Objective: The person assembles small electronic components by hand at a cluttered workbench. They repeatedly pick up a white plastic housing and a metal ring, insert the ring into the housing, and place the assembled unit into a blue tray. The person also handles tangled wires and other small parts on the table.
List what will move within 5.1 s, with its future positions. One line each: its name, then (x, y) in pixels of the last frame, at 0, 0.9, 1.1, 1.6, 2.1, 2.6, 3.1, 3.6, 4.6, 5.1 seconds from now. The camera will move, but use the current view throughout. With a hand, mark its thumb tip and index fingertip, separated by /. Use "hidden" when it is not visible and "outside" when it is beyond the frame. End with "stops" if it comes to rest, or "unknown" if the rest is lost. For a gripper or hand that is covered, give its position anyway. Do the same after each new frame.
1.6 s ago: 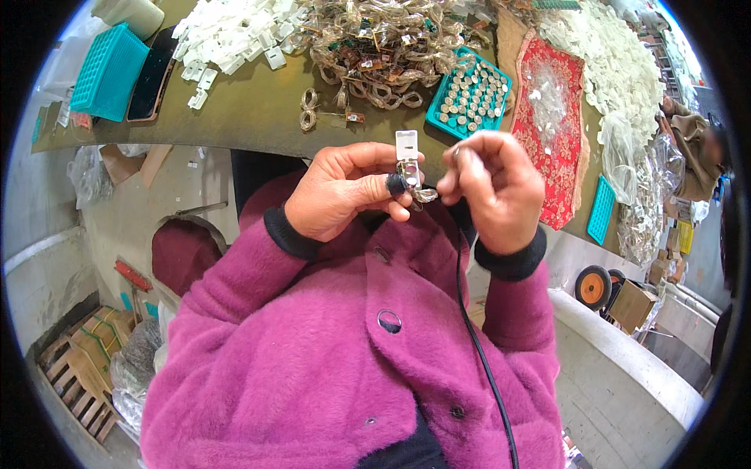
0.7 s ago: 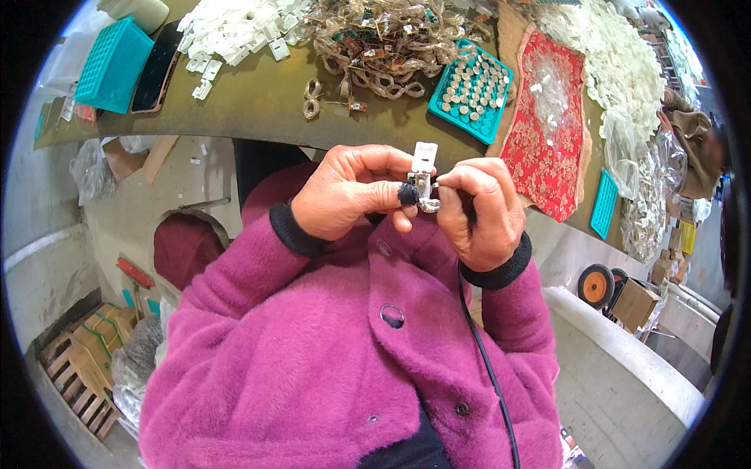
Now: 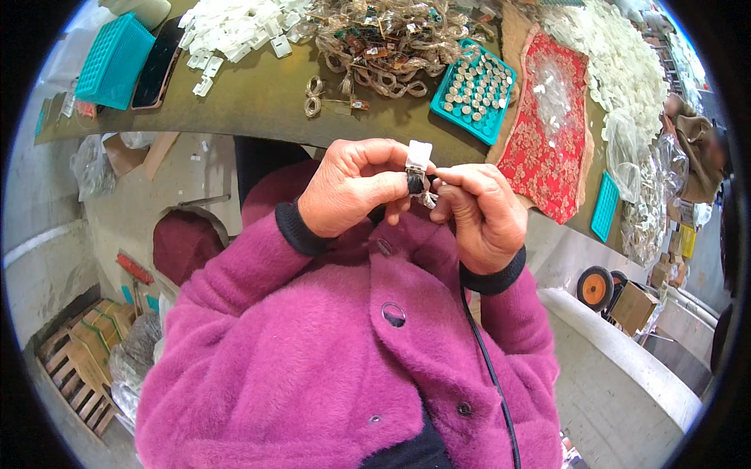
white plastic housing with LED wire: (418, 170) (422, 165) (424, 171) (414, 175) (412, 175) (423, 190) (430, 187) (420, 172) stops
left hand: (410, 180)/(426, 172) (411, 190)/(420, 163) (410, 193)/(420, 168) (413, 192)/(425, 166) (406, 185)/(420, 152) (407, 192)/(428, 175) (413, 187)/(439, 167) (408, 176)/(413, 151) (397, 165)/(413, 147) (392, 166)/(411, 153)
right hand: (446, 187)/(443, 170) (434, 180)/(435, 193) (433, 182)/(436, 198) (434, 182)/(429, 171) (427, 191)/(416, 203) (434, 195)/(425, 201) (450, 190)/(440, 195) (556, 165)/(561, 159) (487, 167)/(491, 150) (432, 174)/(438, 168)

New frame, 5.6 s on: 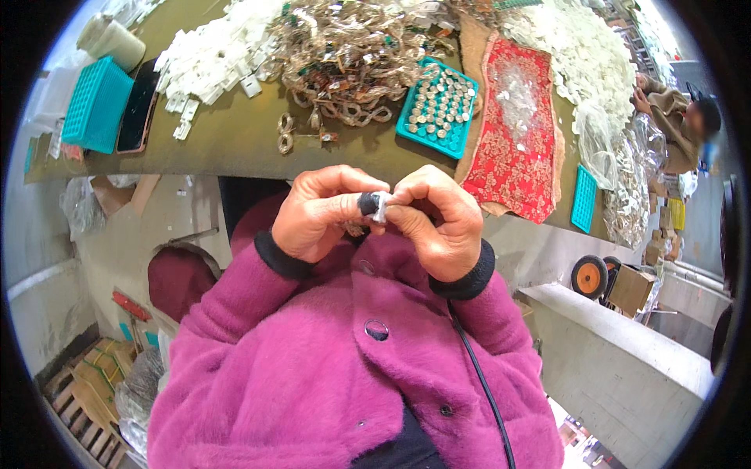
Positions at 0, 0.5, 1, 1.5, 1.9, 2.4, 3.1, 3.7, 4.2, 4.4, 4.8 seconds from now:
white plastic housing with LED wire: (380, 208) (373, 157) hidden hidden hidden hidden hidden hidden hidden hidden hidden
white hinged plastic housing: (185, 120) (185, 120) (185, 120) (185, 120) (185, 120) (185, 120) (185, 120) (185, 120) (188, 122) (189, 122) (315, 174)
coiled LED wire with small circuit board: (286, 135) (286, 135) (286, 135) (286, 135) (291, 138) (349, 176) (348, 203) (353, 209) (351, 192) (355, 198) (367, 198)
left hand: (363, 201)/(378, 190) (364, 158)/(381, 133) outside outside (288, 149)/(288, 120) (334, 197)/(334, 168) (338, 201)/(344, 187) (337, 208)/(345, 196) (208, 136)/(202, 115) (176, 136)/(175, 121) (302, 198)/(311, 170)
right hand: (389, 209)/(396, 202) (436, 163)/(440, 154) (430, 164)/(435, 159) (432, 164)/(438, 159) (382, 188)/(380, 180) (348, 185)/(345, 162) (364, 204)/(361, 195) (365, 207)/(358, 190) (371, 202)/(367, 186) (372, 204)/(370, 193) (384, 204)/(384, 194)

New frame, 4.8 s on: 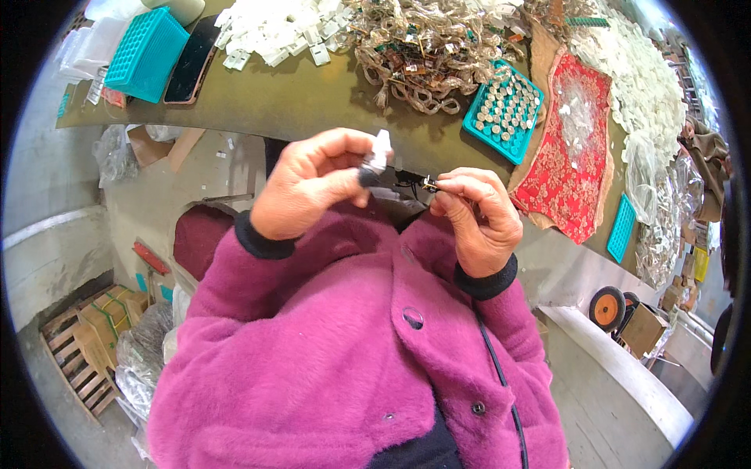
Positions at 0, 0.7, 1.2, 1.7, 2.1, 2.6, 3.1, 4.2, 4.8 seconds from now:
white hinged plastic housing: (378, 152) (419, 196) (423, 204) (419, 203) (416, 201) (412, 193) (421, 207) (431, 206) (423, 213)
coiled LED wire with small circuit board: (426, 186) (443, 207) (439, 211) (436, 212) (433, 209) (437, 206) hidden (460, 218) (449, 221)
left hand: (362, 174)/(375, 149) (426, 211)/(426, 180) (425, 224)/(426, 191) (420, 215)/(425, 188) (419, 214)/(424, 187) (417, 211)/(423, 180) (417, 211)/(432, 194) (429, 222)/(443, 206) (414, 230)/(437, 218)
right hand: (441, 195)/(444, 185) (445, 216)/(459, 202) (440, 218)/(453, 206) (442, 218)/(454, 206) (440, 223)/(446, 206) (441, 216)/(453, 205) (439, 211)/(452, 203) (494, 152)/(504, 137) (483, 125)/(483, 114)

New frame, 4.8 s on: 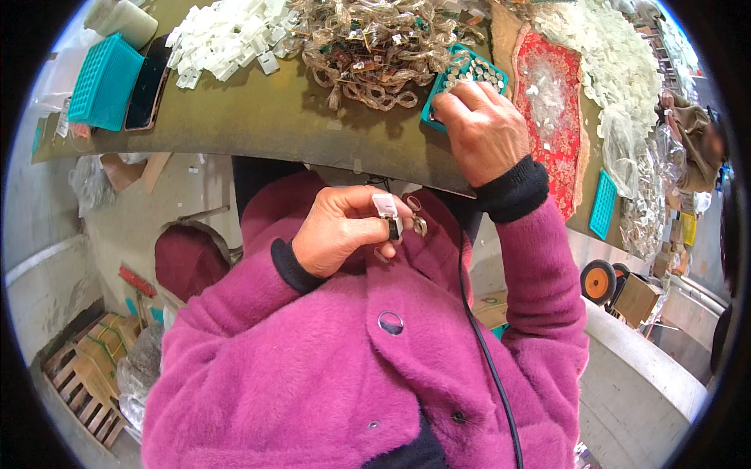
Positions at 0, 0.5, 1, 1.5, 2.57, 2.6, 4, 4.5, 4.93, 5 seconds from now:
white hinged plastic housing: (388, 213) (390, 207) (392, 200) (402, 208) (396, 210) (393, 207) (388, 212) (386, 215) (375, 221) (376, 224)
coiled LED wire with small circuit board: (417, 218) (415, 214) (416, 218) (383, 259) (419, 228) (418, 229) (382, 258) (381, 261) (389, 262) (406, 268)
left hand: (382, 231)/(403, 217) (389, 225)/(406, 203) (391, 225)/(403, 192) (394, 230)/(403, 202) (393, 226)/(409, 210) (391, 223)/(408, 208) (388, 234)/(401, 210) (385, 237)/(393, 201) (371, 231)/(378, 204) (367, 229)/(376, 206)
right hand: (444, 114)/(443, 103) (441, 145)/(437, 131) (421, 153)/(422, 146) (411, 215)/(406, 217) (434, 207)/(436, 214) (451, 189)/(453, 193) (411, 219)/(415, 226) (397, 231)/(384, 238) (392, 226)/(389, 239) (394, 220)/(388, 237)

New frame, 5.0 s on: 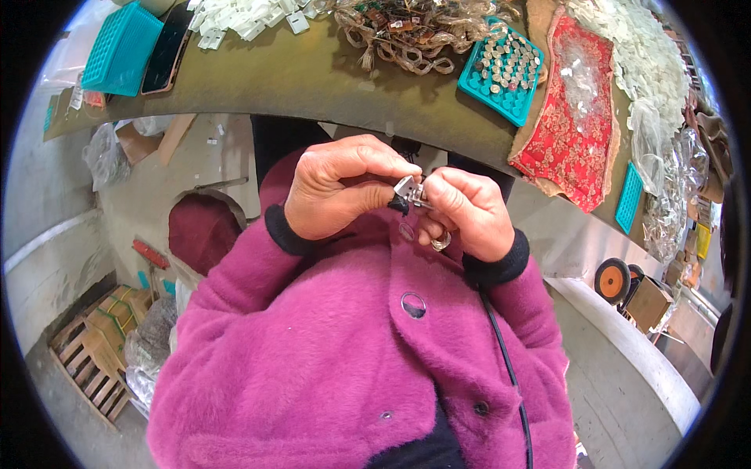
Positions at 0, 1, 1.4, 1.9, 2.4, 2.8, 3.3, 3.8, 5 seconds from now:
white hinged plastic housing: (407, 191) (351, 165) (360, 161) (373, 157) (387, 164) (393, 169) (395, 169) hidden hidden
coiled LED wire with small circuit board: (437, 239) (386, 170) (379, 176) (381, 191) (369, 196) (365, 194) hidden hidden hidden
left hand: (398, 196)/(409, 171) (345, 172)/(335, 156) (347, 168)/(346, 147) (353, 164)/(356, 138) (363, 160)/(382, 142) (379, 163)/(392, 151) (386, 162)/(404, 143) unknown
right hand: (427, 187)/(419, 206) (406, 156)/(408, 130) (409, 136)/(409, 121) (409, 138)/(411, 128) (405, 166)/(412, 158) (414, 171)/(419, 165) (415, 168)/(425, 157) (431, 132)/(437, 125) (357, 152)/(370, 87)

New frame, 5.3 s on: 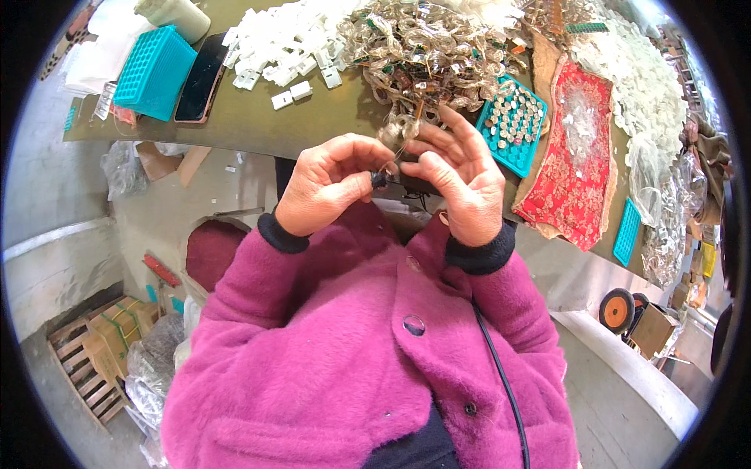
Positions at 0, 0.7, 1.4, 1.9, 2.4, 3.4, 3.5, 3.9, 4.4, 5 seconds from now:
tangled LED wire coils: (398, 136) (427, 151) (449, 166) (453, 157) (431, 172) (422, 178) (427, 187) (407, 172) (398, 179) (402, 180)
left hand: (370, 180)/(385, 155) (406, 175)/(419, 161) (423, 159)/(439, 146) (427, 151)/(433, 142) (420, 154)/(431, 152) (409, 159)/(413, 163) (420, 168)/(425, 169) (382, 134)/(390, 145) (371, 137)/(379, 143) (364, 141)/(370, 151)
right hand: (419, 161)/(439, 111) (435, 183)/(441, 165) (471, 178)/(469, 165) (489, 169)/(494, 155) (457, 176)/(455, 160) (480, 172)/(470, 159) (462, 171)/(456, 155) (505, 170)/(483, 159) (478, 153)/(460, 148) (482, 159)/(460, 149)

